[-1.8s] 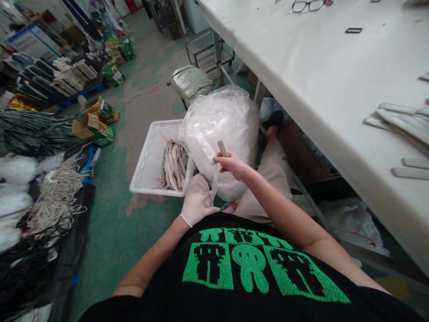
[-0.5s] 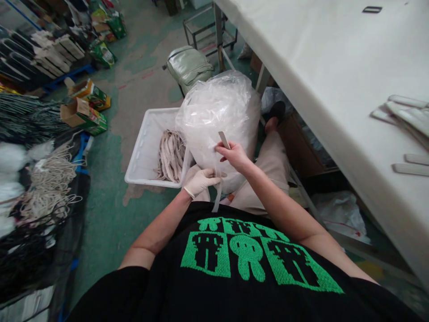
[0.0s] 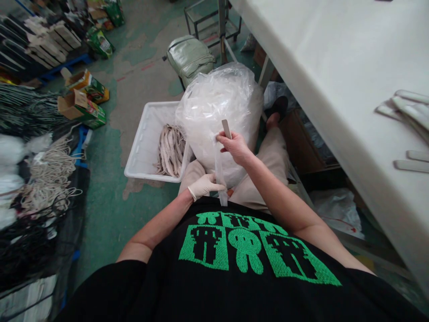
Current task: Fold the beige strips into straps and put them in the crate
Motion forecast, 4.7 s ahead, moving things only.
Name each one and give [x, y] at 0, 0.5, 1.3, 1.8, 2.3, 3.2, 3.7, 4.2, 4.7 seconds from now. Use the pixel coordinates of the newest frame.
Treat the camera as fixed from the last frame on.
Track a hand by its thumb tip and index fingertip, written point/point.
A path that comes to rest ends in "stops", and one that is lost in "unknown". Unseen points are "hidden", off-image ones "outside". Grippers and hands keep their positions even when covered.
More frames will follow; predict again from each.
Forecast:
beige strip: [227, 131] [229, 126] [212, 177] [209, 176] [203, 178] [203, 179] [207, 178] [213, 179] [235, 187]
clear plastic sleeve: [219, 170] [214, 168] [193, 165] [192, 166] [190, 169] [176, 170] [186, 170] [166, 167] [172, 172]
left hand: [228, 190]/[226, 187] [217, 183]/[216, 186] [191, 159]/[192, 162] [197, 162]/[196, 165] [195, 168]/[195, 171] [190, 173]/[193, 171] [196, 173]/[199, 173] [179, 167]/[182, 167] [187, 172]/[189, 171]
right hand: [216, 137]/[218, 137] [217, 131]/[219, 134] [202, 181]/[206, 194] [199, 180]/[203, 194] [201, 185]/[201, 192] [210, 181]/[204, 171] [210, 185]/[204, 171] [210, 183]/[205, 167] [210, 185]/[208, 182]

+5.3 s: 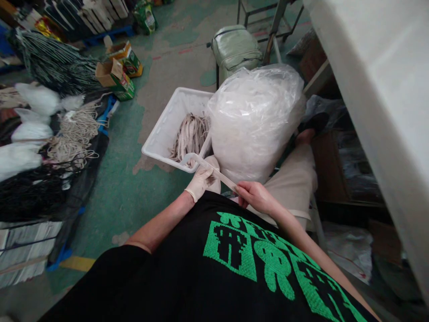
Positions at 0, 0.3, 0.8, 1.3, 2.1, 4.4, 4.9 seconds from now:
beige strip: [249, 199] [233, 186] [235, 183] [232, 183] [252, 194] hidden [190, 170]
clear plastic sleeve: [192, 159] [203, 160] [207, 167] [218, 173] [235, 182] hidden [190, 170]
left hand: [215, 169]/[213, 170] [216, 170]/[214, 171] [213, 167]/[212, 169] [223, 173]/[222, 173] [214, 165]/[215, 166] unknown
right hand: [234, 188]/[236, 198] [229, 184]/[231, 193] [235, 183]/[240, 192] [234, 185]/[236, 191] [255, 202]/[245, 194] unknown

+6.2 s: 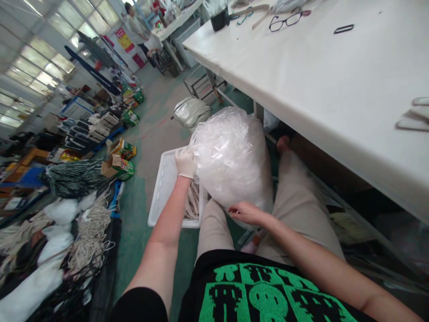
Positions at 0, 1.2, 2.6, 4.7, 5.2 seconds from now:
clear plastic sleeve: hidden [230, 220] [242, 231] hidden hidden
left hand: [194, 156]/[197, 152] [206, 242]/[213, 237] [243, 235]/[243, 227] unknown
right hand: [231, 216]/[227, 215] [247, 184]/[239, 188] [243, 204]/[234, 205] outside outside

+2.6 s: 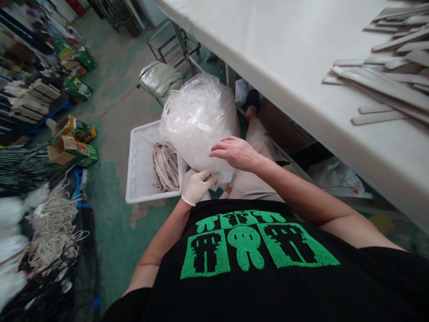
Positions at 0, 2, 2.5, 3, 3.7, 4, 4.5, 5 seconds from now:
clear plastic sleeve: [218, 177] hidden hidden [180, 169] [177, 184] [176, 185] [175, 183] [167, 184]
beige strip: hidden hidden hidden [388, 179] [278, 201] [273, 199] [232, 188] [205, 183]
small bunch of beige strips: hidden hidden outside [292, 140] [217, 182] [217, 181] [212, 176] [202, 175]
right hand: [218, 153]/[210, 157] [372, 103]/[382, 96] [399, 88]/[392, 88] [277, 142]/[282, 150] [213, 189]/[221, 192] [216, 187]/[222, 190] [208, 185]/[201, 181] [204, 182]/[196, 176]

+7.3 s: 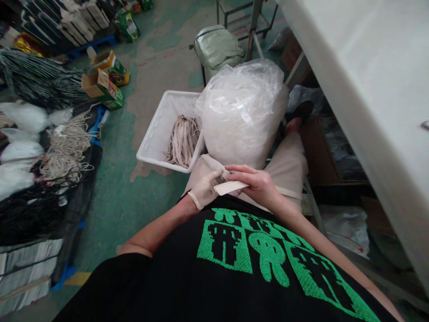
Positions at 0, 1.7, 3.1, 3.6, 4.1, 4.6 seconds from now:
clear plastic sleeve: [218, 170] [240, 192] [173, 149] hidden hidden hidden
beige strip: [225, 175] [240, 192] [173, 149] hidden hidden hidden
small bunch of beige strips: [235, 186] [279, 143] [221, 172] [254, 172] [257, 168] [249, 173]
left hand: [222, 170]/[229, 169] [245, 167]/[247, 159] [157, 98]/[160, 98] [246, 120]/[248, 128] [241, 130]/[242, 130] [54, 123]/[63, 118]
right hand: [234, 183]/[226, 180] [262, 151]/[254, 149] [208, 170]/[202, 165] [248, 172]/[242, 173] [254, 167]/[244, 169] [247, 174]/[247, 181]

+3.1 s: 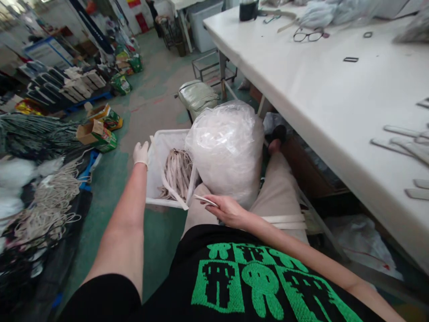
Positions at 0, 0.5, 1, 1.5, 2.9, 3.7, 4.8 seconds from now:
small bunch of beige strips: [218, 207] [251, 199] [252, 194] [245, 201] [234, 202] [240, 193] [243, 199]
clear plastic sleeve: hidden hidden hidden [122, 173] [204, 196] [206, 195] [218, 196]
left hand: [149, 143]/[152, 142] [232, 150]/[235, 156] [229, 159]/[230, 160] [46, 188]/[56, 183] [211, 193]/[209, 194] [213, 196]/[212, 198] [225, 197]/[225, 198]
right hand: [204, 207]/[198, 202] [245, 200]/[239, 201] [249, 194]/[240, 197] [243, 203]/[246, 209] [230, 203]/[232, 206] [233, 199]/[225, 191] [238, 203]/[229, 189]

